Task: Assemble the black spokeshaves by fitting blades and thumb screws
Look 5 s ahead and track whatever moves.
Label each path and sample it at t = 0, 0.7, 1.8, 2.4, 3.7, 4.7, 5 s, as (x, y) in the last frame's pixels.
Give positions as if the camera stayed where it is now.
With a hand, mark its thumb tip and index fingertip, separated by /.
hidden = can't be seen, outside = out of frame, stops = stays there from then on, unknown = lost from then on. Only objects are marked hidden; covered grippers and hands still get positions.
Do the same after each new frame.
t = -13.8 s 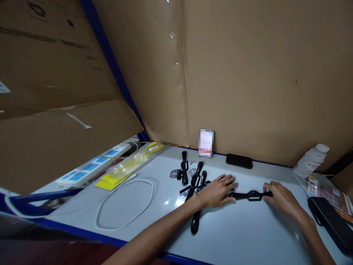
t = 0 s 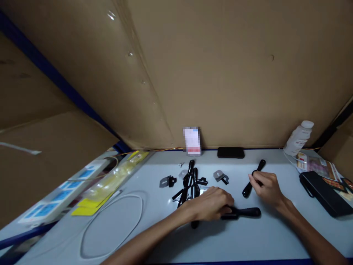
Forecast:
black spokeshave: (231, 213) (233, 209) (223, 206) (223, 208) (225, 200) stops
black spokeshave: (195, 191) (191, 191) (180, 184) (178, 189) stops
black spokeshave: (187, 181) (187, 181) (171, 181) (182, 173) stops
black cap plate: (225, 179) (225, 179) (225, 179) (225, 179) (223, 197) stops
left hand: (228, 211)/(225, 214) (182, 207)/(188, 209) (200, 179)/(204, 170) (213, 177)/(219, 167) (220, 195)/(221, 198) (204, 184)/(206, 181) (206, 184)/(206, 185)
right hand: (252, 175)/(259, 189) (248, 207)/(243, 207) (237, 205)/(233, 207) (235, 205)/(232, 208) (235, 200)/(233, 202) stops

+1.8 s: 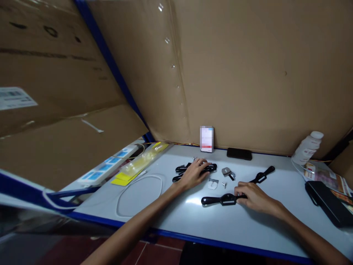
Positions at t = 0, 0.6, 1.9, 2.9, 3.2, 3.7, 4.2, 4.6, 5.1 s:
black spokeshave: (228, 199) (228, 201) (230, 194) (228, 192) (229, 194) (229, 193) (229, 192) (229, 189) (231, 187)
black spokeshave: (188, 168) (198, 162) stops
black cap plate: (232, 176) (232, 176) (229, 190) stops
slotted steel blade: (213, 184) (213, 184) (213, 184) (213, 184) (211, 181) (209, 177) (208, 173) (220, 168) (233, 179)
left hand: (210, 172)/(214, 165) (221, 172)/(227, 164) (226, 189)/(227, 191) (213, 178)/(214, 176) (214, 178)/(214, 178) (205, 180)/(208, 175) (207, 175)/(208, 175) (219, 167)/(216, 171) (226, 182)/(232, 183)
right hand: (241, 200)/(237, 201) (239, 199)/(236, 202) (239, 196)/(237, 197) (239, 194)/(239, 196) (239, 194)/(239, 196) (240, 193)/(238, 196) (240, 193)/(238, 195) (236, 183)/(236, 188) (236, 179)/(238, 180)

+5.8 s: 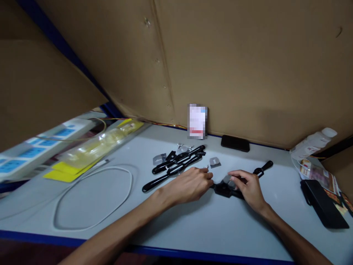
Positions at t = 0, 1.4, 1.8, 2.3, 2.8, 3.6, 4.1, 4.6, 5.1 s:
slotted steel blade: (229, 180) (223, 190) (223, 190) (223, 190) (223, 190) (223, 190) hidden hidden hidden
silver thumb screw: (207, 169) (207, 169) (208, 169) (208, 169) (209, 170) (208, 165) (220, 183) stops
left hand: (206, 184)/(206, 190) (203, 169)/(203, 171) (203, 169)/(204, 172) (205, 170)/(207, 171) (204, 172)/(208, 174) (206, 165)/(207, 163) (216, 182)/(217, 186) (219, 183)/(218, 190) (220, 186)/(216, 194)
right hand: (231, 176)/(227, 175) (240, 189)/(238, 190) (232, 196)/(232, 193) (236, 197)/(234, 195) (235, 198)/(233, 196) (238, 195)/(236, 197) (230, 197)/(230, 198) stops

